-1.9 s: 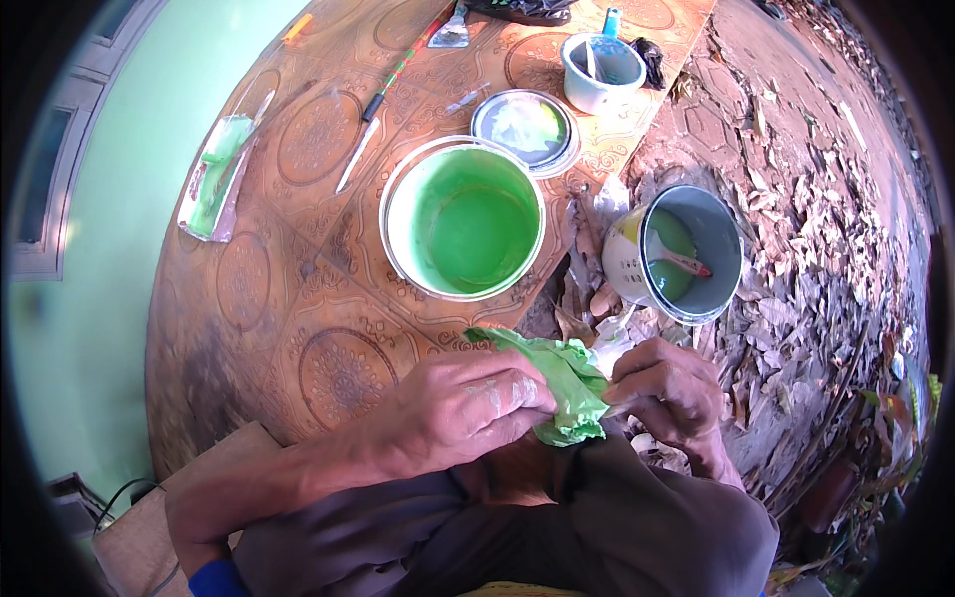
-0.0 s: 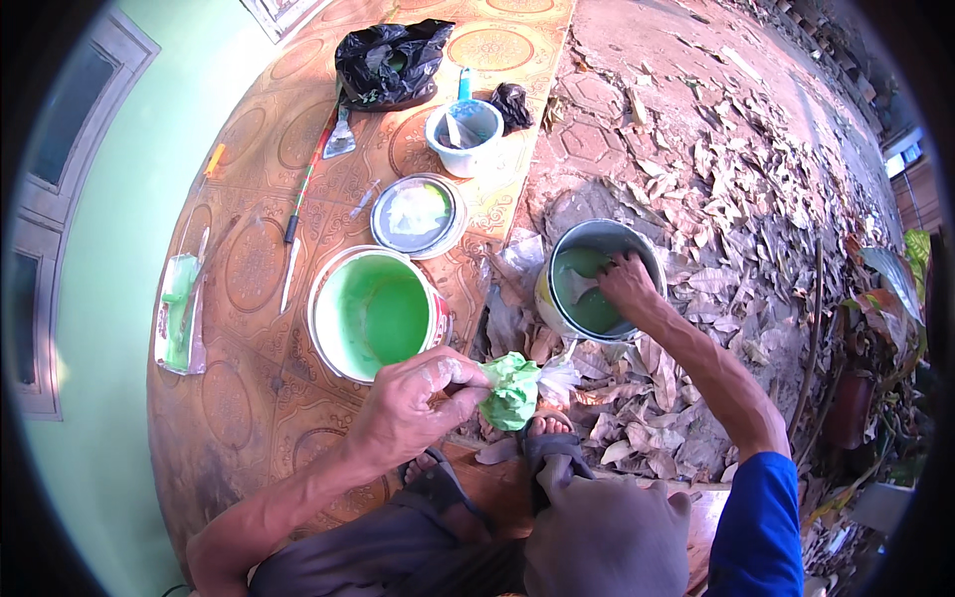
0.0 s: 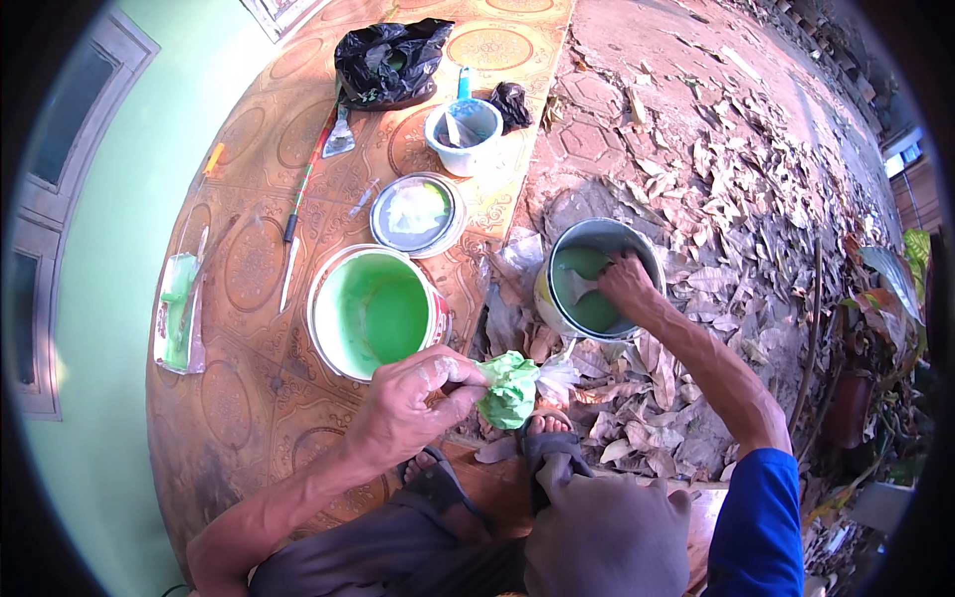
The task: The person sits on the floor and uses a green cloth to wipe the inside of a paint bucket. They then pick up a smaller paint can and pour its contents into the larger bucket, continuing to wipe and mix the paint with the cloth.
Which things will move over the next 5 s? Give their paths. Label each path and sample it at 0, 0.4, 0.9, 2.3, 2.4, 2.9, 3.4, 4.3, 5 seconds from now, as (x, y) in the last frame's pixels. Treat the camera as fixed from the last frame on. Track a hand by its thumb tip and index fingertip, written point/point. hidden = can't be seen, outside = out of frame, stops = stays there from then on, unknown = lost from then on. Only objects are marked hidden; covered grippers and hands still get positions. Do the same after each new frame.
crumpled green paint-covered plastic bag: (510, 390) (502, 394) (498, 395) (494, 392) (491, 391) (505, 393) (537, 373) (558, 307) (559, 313)
paintbrush with red-tipped handle: (586, 284) (598, 283) (604, 265) (431, 209) stops
white and yellow paint can with grey interior: (597, 281) (597, 281) (597, 281) (597, 281) (597, 281) (599, 284) (626, 265) (713, 289) (702, 272)
left hand: (473, 397)/(477, 382) (465, 406)/(468, 389) (463, 404)/(466, 389) (462, 406)/(466, 389) (456, 406)/(458, 391) (465, 404)/(470, 392) (501, 372)/(505, 356) (523, 317)/(524, 304) (536, 327)/(539, 320)
right hand: (609, 286)/(608, 280) (621, 282)/(623, 284) (637, 283)/(634, 285) (450, 220)/(456, 220) (462, 225)/(469, 219) (643, 300)/(645, 295) (690, 271)/(688, 250) (787, 294)/(782, 252) (795, 250)/(785, 173)

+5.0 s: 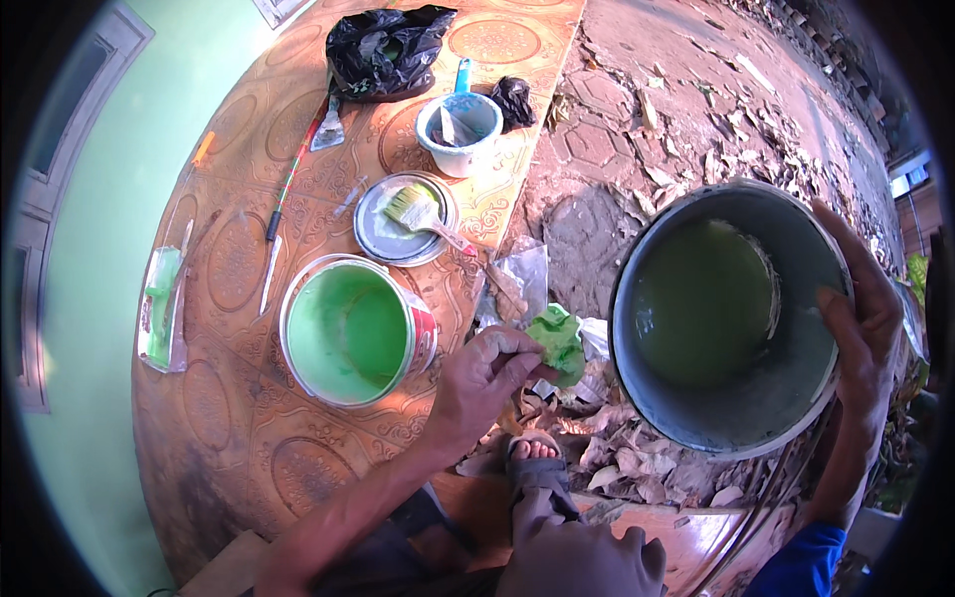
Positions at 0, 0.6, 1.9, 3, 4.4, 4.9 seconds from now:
crumpled green paint-covered plastic bag: (558, 343) (557, 347) (572, 338) hidden (580, 333) (581, 332)
white and yellow paint can with grey interior: (730, 318) (698, 313) (665, 296) (669, 294) (666, 295) (662, 289)
left hand: (531, 359)/(535, 350) (535, 355)/(536, 346) (549, 331)/(550, 327) unknown
right hand: (833, 301)/(831, 209) (816, 267)/(776, 182) (783, 181)/(729, 120) (804, 185)/(733, 113) (800, 185)/(733, 112) (792, 182)/(725, 113)

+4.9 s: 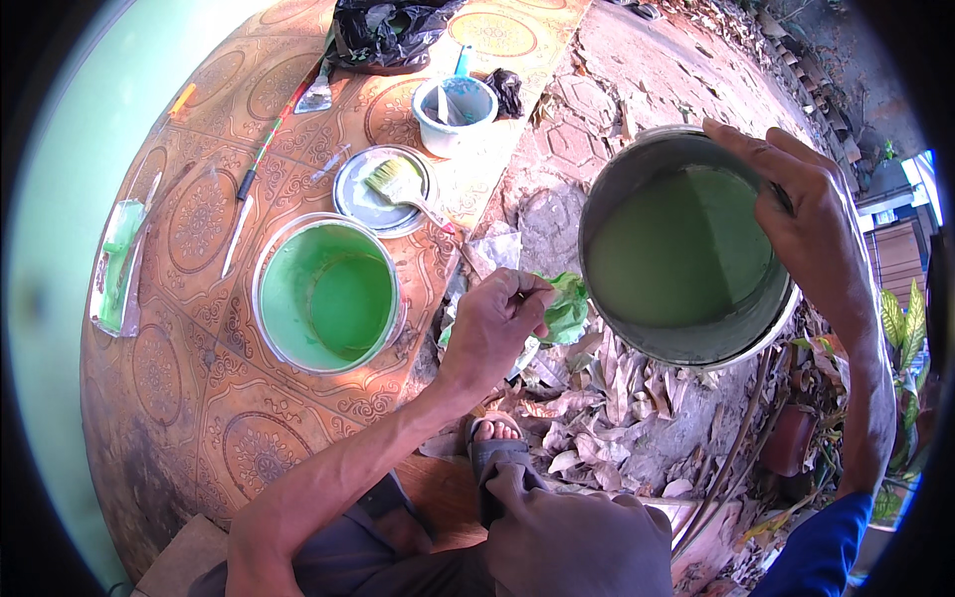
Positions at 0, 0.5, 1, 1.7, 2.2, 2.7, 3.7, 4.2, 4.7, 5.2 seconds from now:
right hand: (770, 194)/(723, 133) (767, 186)/(722, 124) (763, 187)/(716, 125) (770, 174)/(715, 115) (761, 182)/(707, 120) (760, 182)/(708, 118) (766, 170)/(708, 111) (763, 171)/(707, 115) (762, 169)/(705, 113) (767, 171)/(701, 105)

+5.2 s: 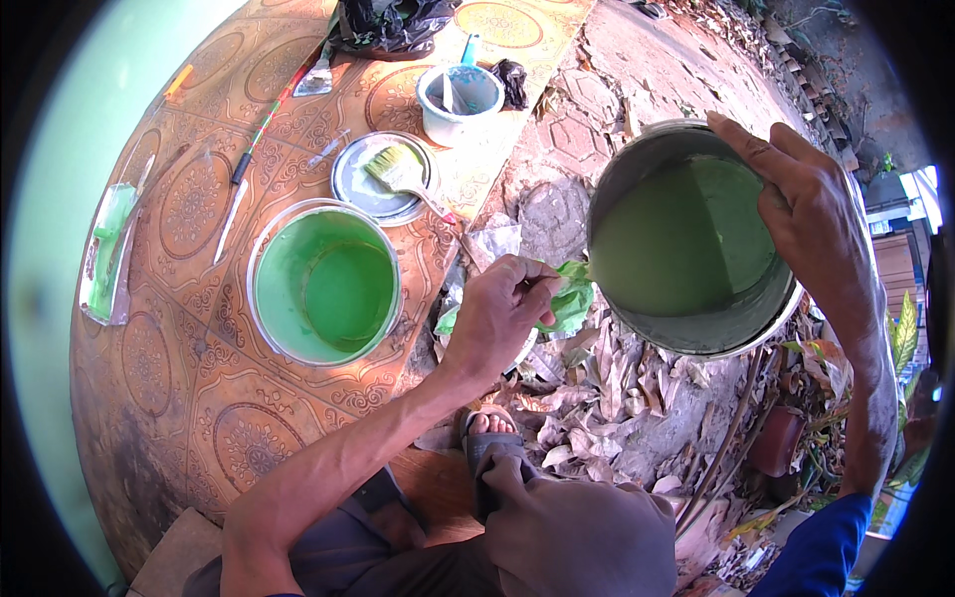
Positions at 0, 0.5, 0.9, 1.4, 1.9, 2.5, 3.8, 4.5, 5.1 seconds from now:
white and yellow paint can with grey interior: (697, 239) (696, 238) (696, 238) (695, 236) (695, 236) (693, 237) (694, 236) (689, 235) (653, 222)
right hand: (779, 182)/(721, 113) (774, 182)/(720, 118) (779, 181)/(718, 112) (774, 179)/(716, 110) (774, 178)/(715, 111) (770, 177)/(712, 111) (766, 172)/(710, 110) (767, 172)/(707, 111) (713, 205)/(703, 168)

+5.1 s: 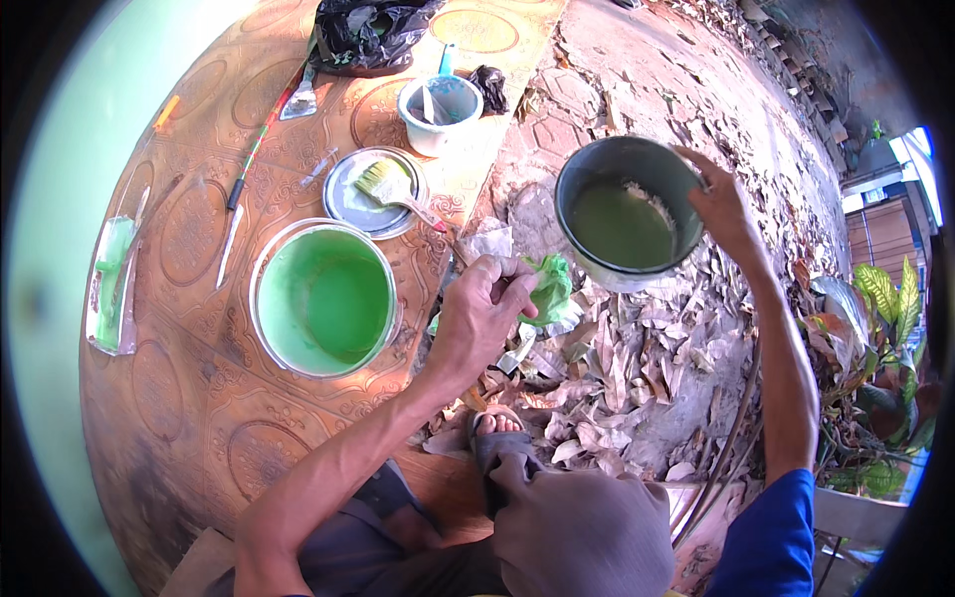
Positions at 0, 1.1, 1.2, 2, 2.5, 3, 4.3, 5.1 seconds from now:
crumpled green paint-covered plastic bag: (548, 291) (518, 299) (518, 298) (572, 267) (576, 273) (580, 258) (568, 270) (483, 291)
white and yellow paint can with grey interior: (628, 210) (597, 207) stops
left hand: (529, 280)/(524, 278) (504, 284)/(501, 280) (505, 283)/(502, 280) (557, 249)/(548, 240) (561, 244)/(552, 239) (579, 226)/(566, 214) (554, 247)/(552, 237) (474, 284)/(482, 260)
right hand: (689, 187)/(676, 151) (531, 302)/(535, 280) (535, 300)/(540, 281) (604, 247)/(609, 244) (600, 255)/(609, 254) (619, 238)/(629, 238) (591, 270)/(583, 230) (475, 257)/(473, 241)

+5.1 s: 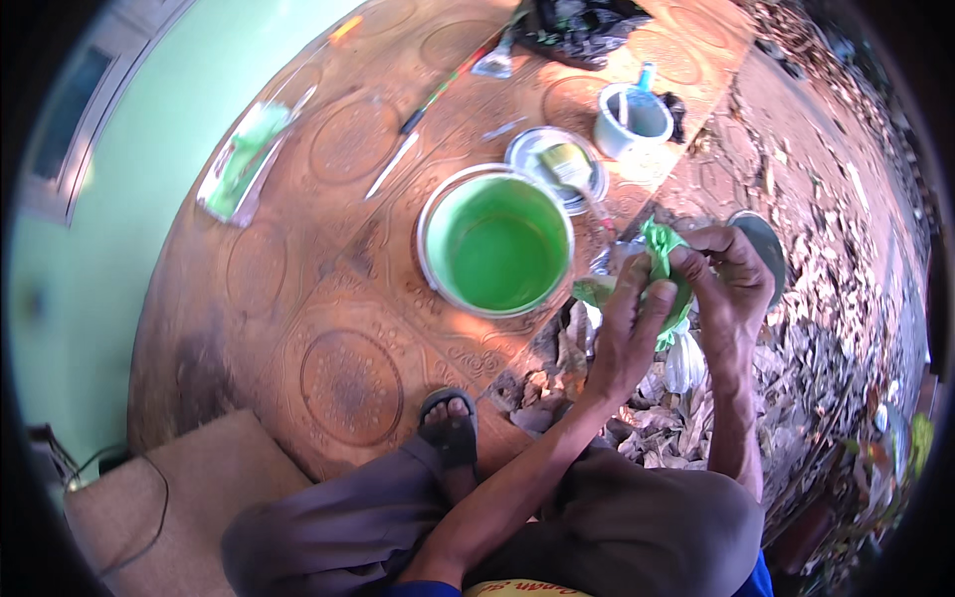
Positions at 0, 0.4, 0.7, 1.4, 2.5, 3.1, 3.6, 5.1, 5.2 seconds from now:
crumpled green paint-covered plastic bag: (666, 287) (594, 302) (573, 314) (710, 321) outside outside outside outside outside
white and red bucket with green interior: (495, 242) (495, 242) (475, 246) (609, 230) (676, 534) (586, 574) (587, 564) stops
left hand: (661, 277)/(666, 262) (602, 296)/(612, 286) (586, 317)/(593, 302) (716, 327)/(723, 327) outside outside outside outside (579, 595)/outside
right hand: (674, 254)/(677, 241) (585, 202)/(586, 204) (541, 231)/(541, 228) (680, 257)/(678, 244) (638, 581)/(642, 585) outside outside outside outside

